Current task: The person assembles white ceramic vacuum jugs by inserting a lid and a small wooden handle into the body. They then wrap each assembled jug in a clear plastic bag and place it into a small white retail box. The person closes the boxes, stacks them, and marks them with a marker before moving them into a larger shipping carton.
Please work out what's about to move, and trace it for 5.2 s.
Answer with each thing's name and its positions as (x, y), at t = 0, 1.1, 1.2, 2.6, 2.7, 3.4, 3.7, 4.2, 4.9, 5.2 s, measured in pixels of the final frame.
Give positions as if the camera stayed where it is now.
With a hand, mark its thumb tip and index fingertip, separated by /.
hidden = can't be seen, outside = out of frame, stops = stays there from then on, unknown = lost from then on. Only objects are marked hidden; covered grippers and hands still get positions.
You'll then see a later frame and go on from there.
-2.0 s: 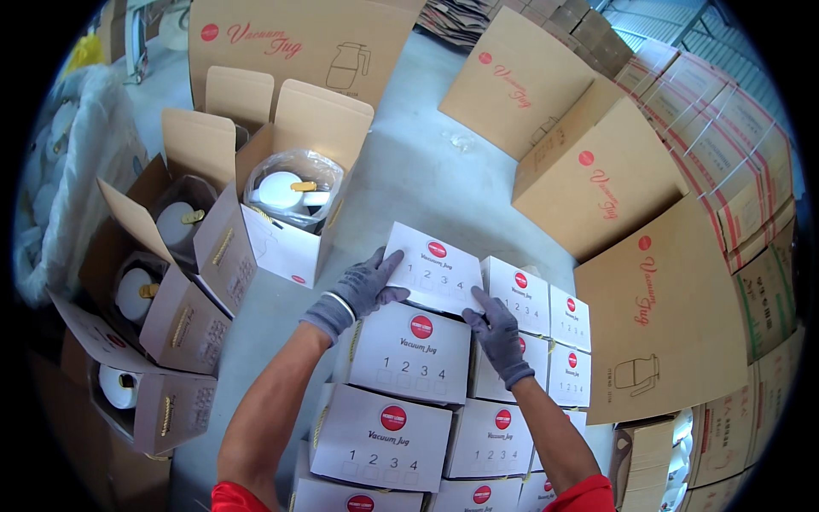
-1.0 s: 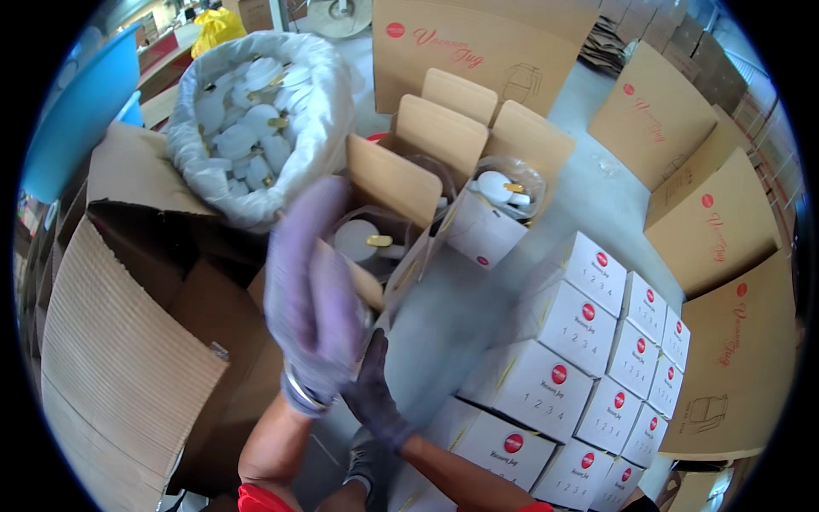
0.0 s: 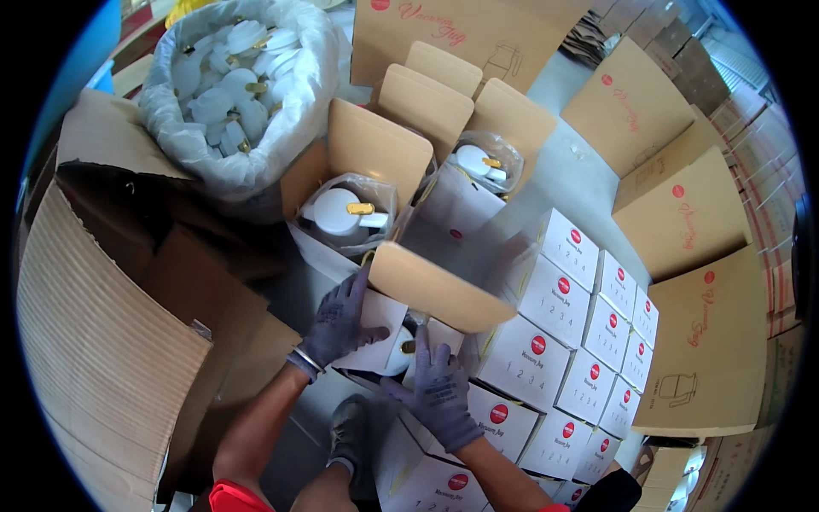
white vacuum jug retail box: (407, 335) (406, 352) (403, 348) (383, 384) stops
white vacuum jug retail box: (346, 215) (346, 215) (346, 215) (434, 301) (434, 304) (432, 298) (437, 303) (432, 308) stops
white vacuum jug retail box: (420, 134) (420, 134) (420, 134) (420, 134) (420, 134) (420, 134) (384, 171) (467, 230) (485, 235) (480, 237)
left hand: (386, 332)/(371, 262) (375, 387)/(383, 343) (372, 359)/(354, 317) (404, 314)/(408, 260) (399, 334)/(406, 268) (399, 316)/(399, 273) (404, 317)/(400, 275) (412, 207)/(399, 196) (456, 243)/(450, 198) (450, 267)/(452, 212)
right hand: (391, 383)/(421, 331) (418, 414)/(433, 382) (403, 358)/(414, 327) (471, 339)/(473, 314) (470, 348)/(481, 315) (450, 309)/(456, 288) (424, 201)/(432, 191) (500, 275)/(505, 248) (535, 278)/(528, 261) (498, 289)/(515, 257)

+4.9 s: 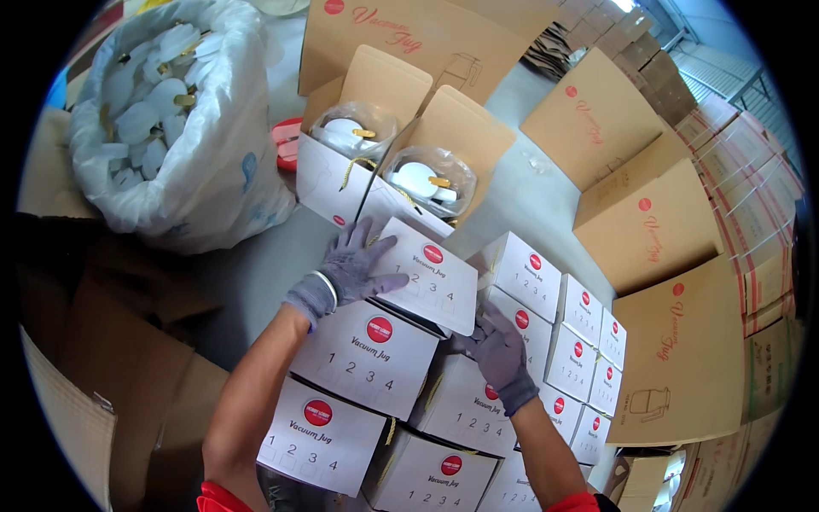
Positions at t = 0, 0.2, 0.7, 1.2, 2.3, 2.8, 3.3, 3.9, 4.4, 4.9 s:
white vacuum jug retail box: (425, 275) (419, 277) (416, 278) (409, 327) stops
white vacuum jug retail box: (422, 189) (422, 189) (422, 189) (455, 217) (463, 218) (460, 217) (457, 217) (448, 222) (435, 252) (437, 252)
white vacuum jug retail box: (343, 150) (343, 150) (343, 150) (343, 150) (343, 150) (343, 150) (343, 150) (343, 150) (343, 150) (395, 176)
left hand: (395, 281)/(387, 227) (387, 309)/(391, 244) (384, 292)/(379, 250) (394, 176)/(389, 184) (414, 236)/(418, 194) (422, 224)/(416, 193) (421, 224)/(401, 197) (416, 216)/(396, 222) (395, 253)/(375, 255) (402, 251)/(380, 251)
right hand: (487, 319)/(479, 297) (444, 331)/(464, 295) (443, 262)/(454, 251) (474, 266)/(477, 241) (467, 263)/(480, 245) (462, 270)/(470, 255) (426, 255)/(453, 226) (470, 205)/(474, 210) (418, 194)/(428, 176) (450, 179)/(448, 181)

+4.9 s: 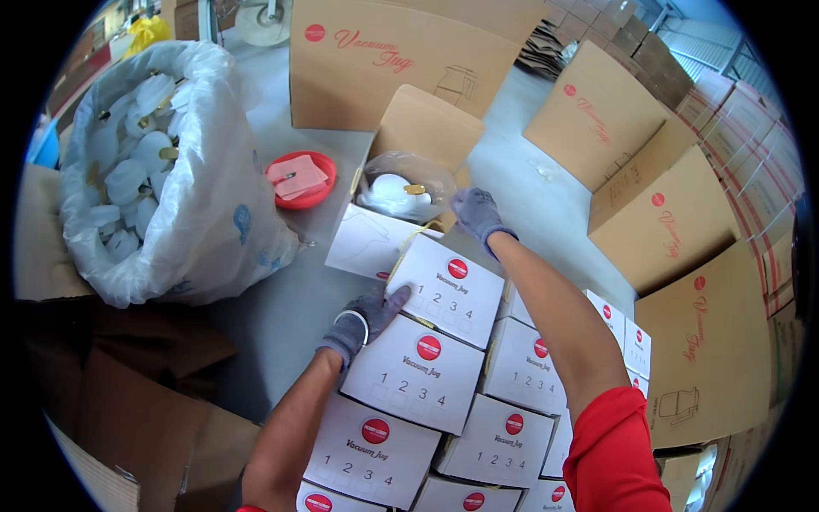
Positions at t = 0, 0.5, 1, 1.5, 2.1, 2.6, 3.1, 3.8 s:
white vacuum jug retail box: (397, 205) (463, 224) (483, 228) (496, 230) (491, 232) (489, 249) stops
left hand: (409, 290)/(388, 288) (394, 239)/(382, 218) (452, 193)/(443, 183) (445, 221)/(443, 205) (454, 255)/(450, 223) (453, 263)/(438, 236) unknown
right hand: (454, 204)/(453, 206) (508, 255)/(505, 254) (450, 274)/(463, 236) (509, 246)/(501, 240) (503, 285)/(507, 273) (463, 299)/(481, 266) (518, 461)/(533, 435) (533, 494)/(534, 481)

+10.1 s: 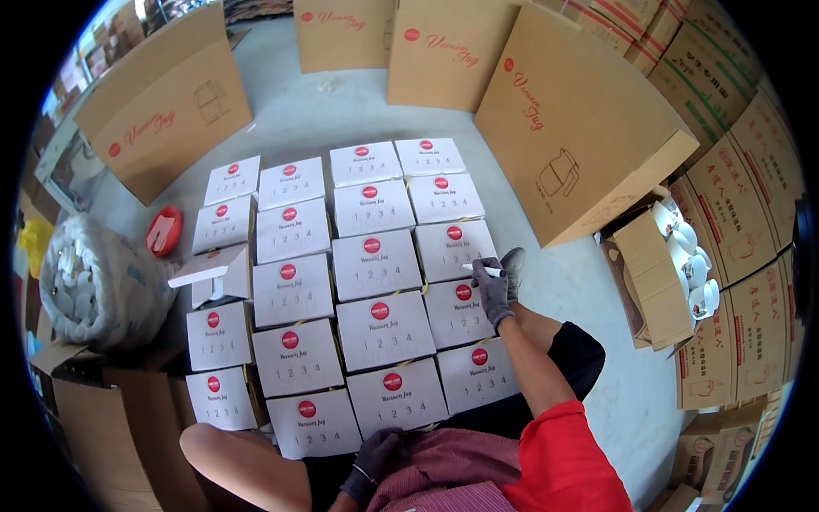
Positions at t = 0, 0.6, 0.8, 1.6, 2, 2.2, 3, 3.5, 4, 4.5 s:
white marker pen: (484, 269) (466, 215) (471, 209) (421, 162) (385, 173) (397, 179) (410, 273) (405, 286) (425, 380) (415, 355)
left hand: (395, 437)/(400, 434) (364, 423)/(372, 417) (367, 426)/(376, 422) (371, 423)/(379, 420) (375, 422)/(382, 419) (374, 422)/(380, 417) (184, 340)/(180, 328) (164, 333)/(160, 325) (173, 329)/(175, 322) (183, 331)/(184, 321)
right hand: (476, 263)/(475, 266) (458, 207)/(459, 211) (461, 199)/(461, 202) (409, 160)/(410, 160) (375, 169)/(377, 170) (385, 176)/(385, 178) (399, 264)/(399, 267) (396, 283)/(396, 285) (415, 374)/(415, 374) (405, 353)/(406, 351)

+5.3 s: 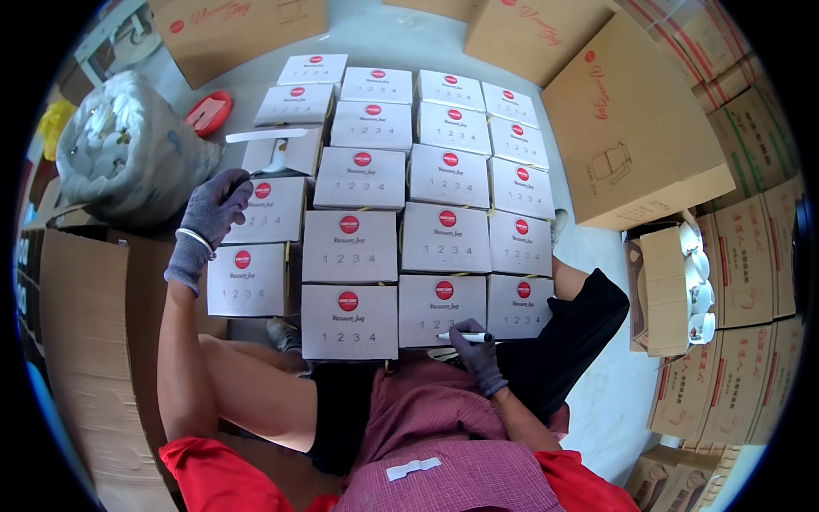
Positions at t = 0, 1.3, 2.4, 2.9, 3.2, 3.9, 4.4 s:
white marker pen: (466, 337) (379, 249) (395, 134) (395, 92) (379, 71) (320, 72) (302, 94)
left hand: (245, 188)/(248, 178) (248, 221)/(244, 196) (272, 243)/(265, 220) (286, 261)/(287, 234) (337, 308)/(331, 277) (331, 302)/(326, 276) (335, 310)/(329, 287)
right hand: (455, 332)/(455, 333) (364, 244)/(366, 247) (382, 130)/(385, 135) (383, 86)/(385, 91) (367, 67)/(370, 70) (309, 72)/(312, 74) (290, 98)/(291, 100)

